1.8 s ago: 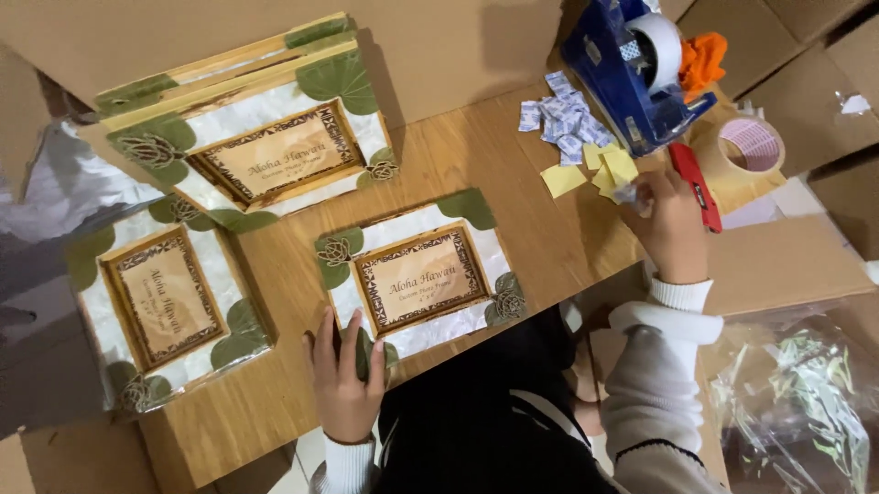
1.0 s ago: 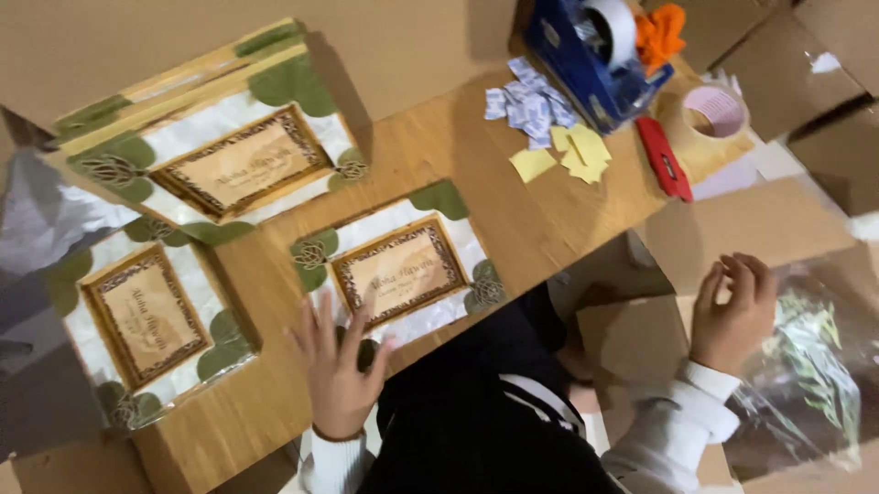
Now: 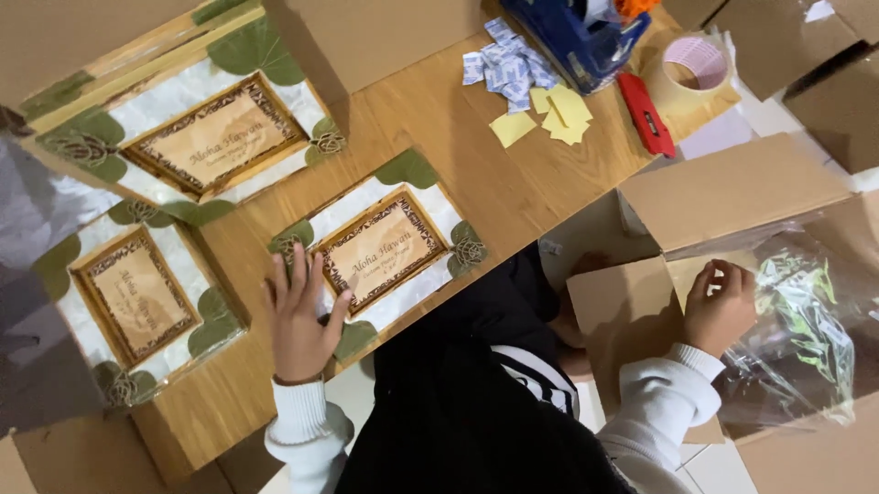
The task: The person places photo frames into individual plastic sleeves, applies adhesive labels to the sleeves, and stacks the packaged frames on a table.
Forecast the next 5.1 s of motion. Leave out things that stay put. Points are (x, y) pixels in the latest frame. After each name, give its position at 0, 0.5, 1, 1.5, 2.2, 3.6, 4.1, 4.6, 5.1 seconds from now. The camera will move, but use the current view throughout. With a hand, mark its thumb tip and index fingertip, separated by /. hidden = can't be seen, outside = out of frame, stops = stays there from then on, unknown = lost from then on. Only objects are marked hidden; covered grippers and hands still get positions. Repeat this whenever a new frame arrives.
clear plastic sleeve with barcode: (783, 322) (828, 341) (812, 329) (837, 224) (349, 274) (327, 266) (321, 266) (308, 275) (122, 363)
left hand: (347, 297)/(320, 254) (345, 293)/(320, 250) (341, 296)/(321, 258) (332, 301)/(318, 266) (318, 330)/(271, 308) (308, 323)/(279, 297) (298, 322)/(245, 309) (301, 352)/(243, 329) (152, 477)/(159, 490)
right hand: (716, 265)/(715, 266) (858, 363)/outside (832, 408)/(863, 420) (788, 308)/(834, 307) (581, 248)/(587, 247) (567, 57)/(581, 28) (468, 180)/(473, 152) (459, 223)/(450, 198) (414, 303)/(391, 249)

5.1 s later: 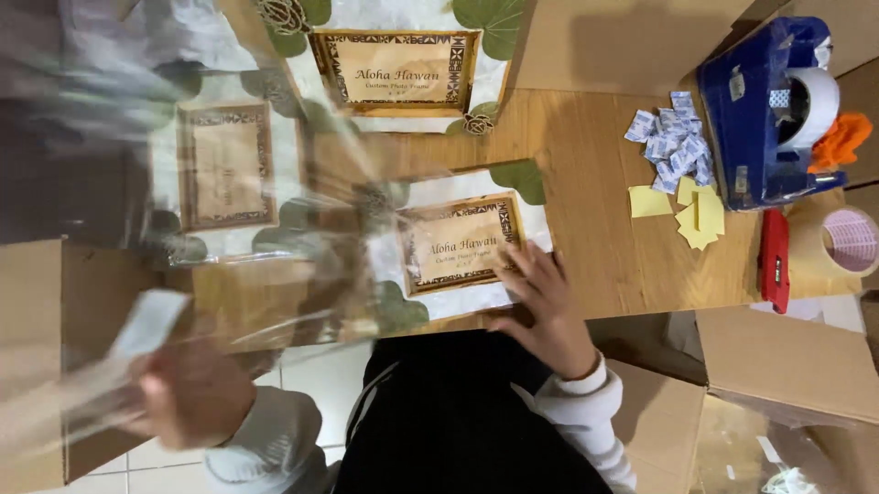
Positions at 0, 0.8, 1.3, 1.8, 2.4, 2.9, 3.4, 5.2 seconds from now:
leaf-decorated Aloha Hawaii photo frame: (460, 246) (507, 288) (510, 288) (518, 297) (715, 381) (831, 403) (450, 291) (779, 478)
clear plastic sleeve with barcode: (192, 233) (401, 228) (398, 241) (331, 252) (473, 239) (593, 271) (593, 271) (545, 267)
left hand: (161, 350)/(158, 362) (446, 301)/(455, 269) (436, 316)/(438, 280) (264, 302)/(332, 252) (378, 206)/(399, 170) (476, 221)/(417, 166) (370, 294)/(406, 263) (537, 383)/(549, 373)
right hand: (489, 323)/(497, 264) (546, 362)/(570, 314) (586, 318)/(608, 307) (591, 335)/(599, 325) (777, 460)/(806, 445) outside (509, 382)/(504, 386) outside

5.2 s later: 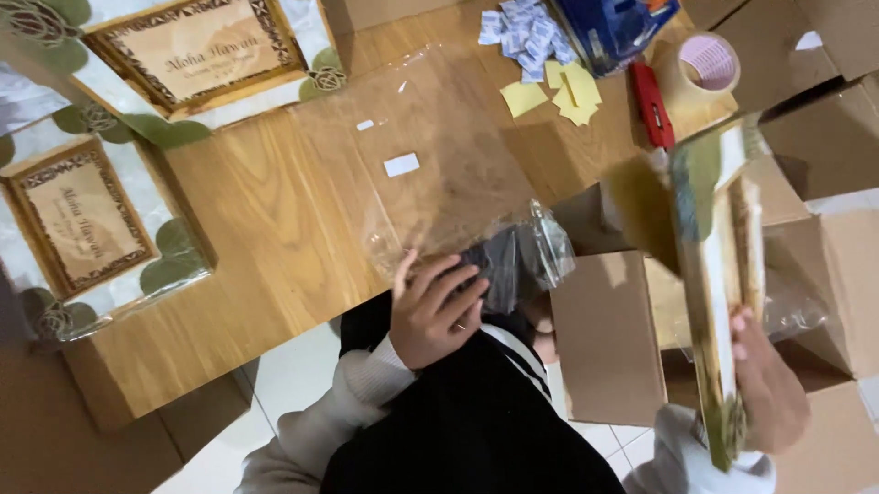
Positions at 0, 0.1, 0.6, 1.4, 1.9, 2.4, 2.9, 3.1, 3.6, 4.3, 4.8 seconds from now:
leaf-decorated Aloha Hawaii photo frame: (714, 288) (706, 321) (674, 422) (819, 363) (762, 294) (658, 279) (399, 240) (396, 235) (500, 252) (393, 224) (588, 219)
clear plastic sleeve with barcode: (433, 178) (433, 182) (451, 183) (462, 171) (410, 143) (510, 116) stops
left hand: (480, 297)/(486, 282) (473, 291)/(477, 283) (494, 252)/(503, 249) (297, 235)/(306, 237) (340, 291)/(360, 273) (423, 379)/(453, 296) (361, 308)/(338, 269) (359, 322)/(352, 275) (353, 307)/(374, 229) (295, 265)/(304, 218) (418, 230)/(406, 172)
right hand: (712, 382)/(748, 354) (734, 420)/(737, 387) (770, 486)/(746, 459) (687, 360)/(679, 345) (768, 370)/(776, 351) (694, 375)/(599, 201) (480, 318)/(459, 301) (534, 356)/(635, 260) (525, 316)/(532, 267) (553, 356)/(596, 215) (527, 351)/(590, 257)

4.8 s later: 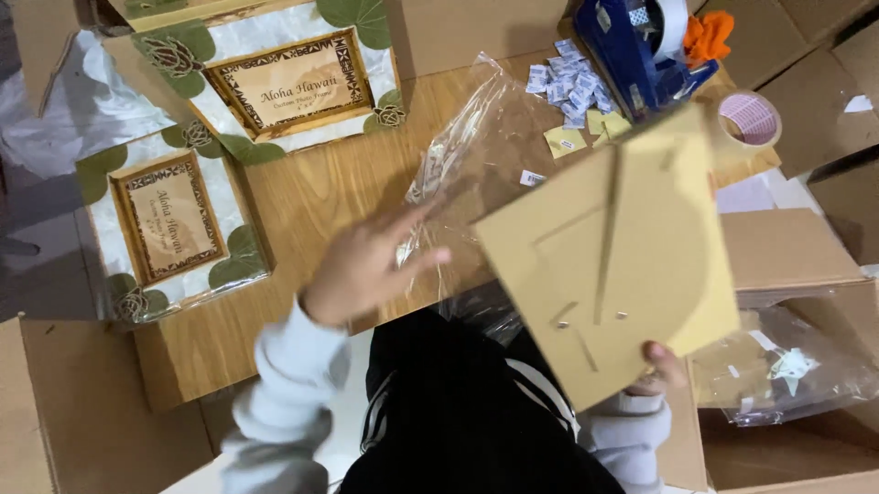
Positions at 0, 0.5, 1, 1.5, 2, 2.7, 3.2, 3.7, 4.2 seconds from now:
leaf-decorated Aloha Hawaii photo frame: (611, 258) (703, 275) (538, 252) (509, 261) (556, 193) (507, 283) (483, 241) (455, 243) (437, 257)
clear plastic sleeve with barcode: (474, 172) (487, 188) (289, 254) (241, 289) (239, 249) (233, 222) (208, 216) (194, 217) (209, 225)
left hand: (449, 256)/(444, 203) (430, 176)/(457, 137) (256, 330)/(216, 299) (248, 375)/(188, 382) (344, 316)/(303, 303) (360, 266)/(335, 250) (354, 298)/(345, 278) (364, 298)/(360, 284) (390, 265)/(343, 217)
right hand: (545, 380)/(612, 295) (566, 368)/(626, 327) (567, 337)/(589, 315) (569, 306)/(569, 284) (589, 260)/(604, 258) (590, 277)/(583, 258) (543, 258)/(549, 239) (514, 292)/(518, 264) (499, 303)/(495, 287)

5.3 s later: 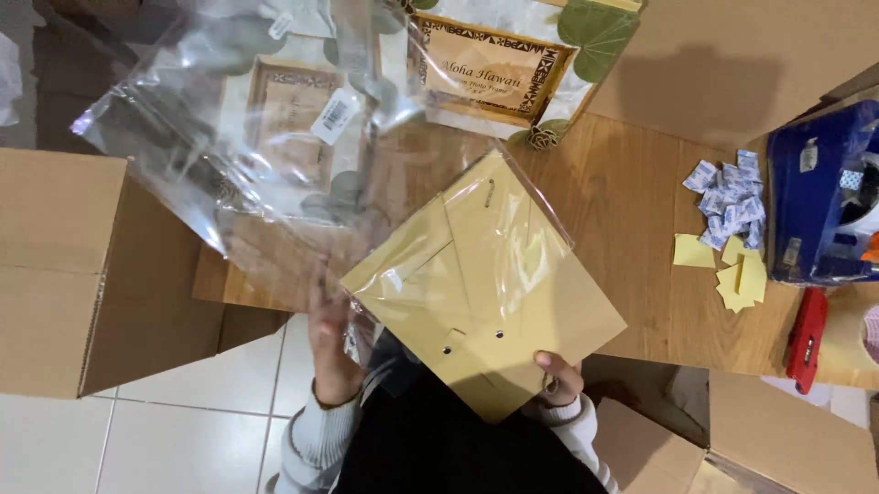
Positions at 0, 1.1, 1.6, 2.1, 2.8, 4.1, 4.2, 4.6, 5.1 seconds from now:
leaf-decorated Aloha Hawaii photo frame: (483, 285) (450, 247) (447, 221) (502, 223) (593, 238) (588, 246) stops
clear plastic sleeve with barcode: (330, 178) (399, 195) (441, 207) (495, 229) (575, 276) (577, 296) stops
small yellow square label: (694, 251) (694, 251) (694, 251) (694, 251) (694, 251) (694, 251) (694, 251) (699, 245) (653, 299)
left hand: (328, 323)/(324, 257) (400, 316)/(377, 273) (432, 347)/(417, 279) (470, 378)/(464, 297) (522, 357)/(524, 319) (458, 361)/(478, 365) (453, 342)/(472, 349) (460, 274)/(471, 260) (463, 265)/(468, 234)
right hand: (536, 360)/(548, 341) (502, 356)/(547, 358) (493, 336)/(516, 319) (540, 343)/(544, 337) (573, 332)/(604, 319) (797, 410)/(776, 407) (791, 340)/(788, 323) (722, 259)/(725, 267) (678, 312)/(669, 304)

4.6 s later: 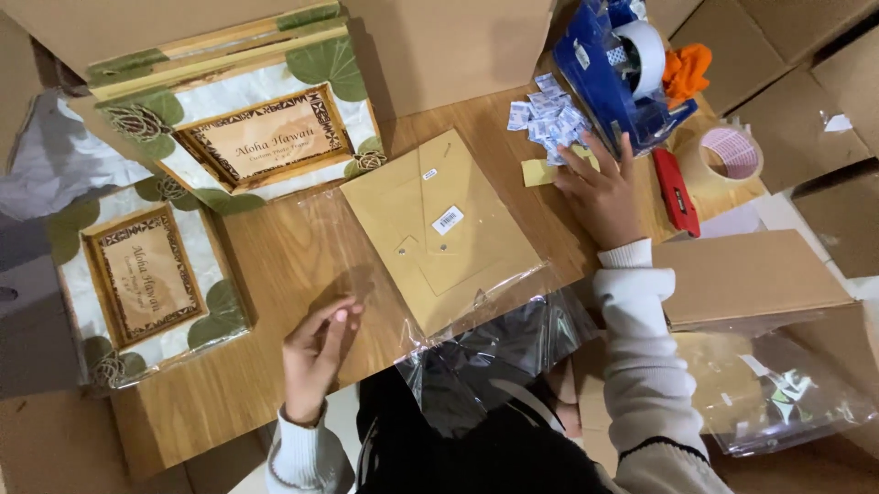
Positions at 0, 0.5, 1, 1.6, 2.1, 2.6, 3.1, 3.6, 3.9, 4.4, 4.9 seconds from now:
leaf-decorated Aloha Hawaii photo frame: (441, 231) (441, 231) (481, 220) (473, 180) (482, 183) stops
clear plastic sleeve with barcode: (460, 274) (460, 274) (490, 264) (484, 225) (491, 218) (497, 224) (504, 221) (505, 219) (502, 221) (493, 221) (493, 221)
small yellow square label: (540, 172) (527, 238) (557, 254) (547, 205) (606, 327) (544, 313) (503, 295) (517, 232) (523, 228) (531, 208) (532, 196)
left hand: (345, 318)/(352, 300) (350, 307)/(341, 279) (448, 299)/(442, 262) (447, 256)/(440, 217) (528, 371)/(521, 311) (520, 327)/(522, 321) (523, 321)/(525, 314) (536, 336)/(538, 328) (535, 340)/(537, 331) (529, 343)/(532, 336) (521, 370)/(510, 319)
right hand: (560, 174)/(563, 179) (543, 238)/(536, 235) (575, 251)/(570, 256) (574, 206)/(568, 206) (628, 310)/(630, 306) (573, 318)/(558, 307) (531, 310)/(519, 297) (521, 261)/(528, 232) (520, 257)/(537, 224) (518, 252)/(523, 216) (521, 245)/(532, 217)

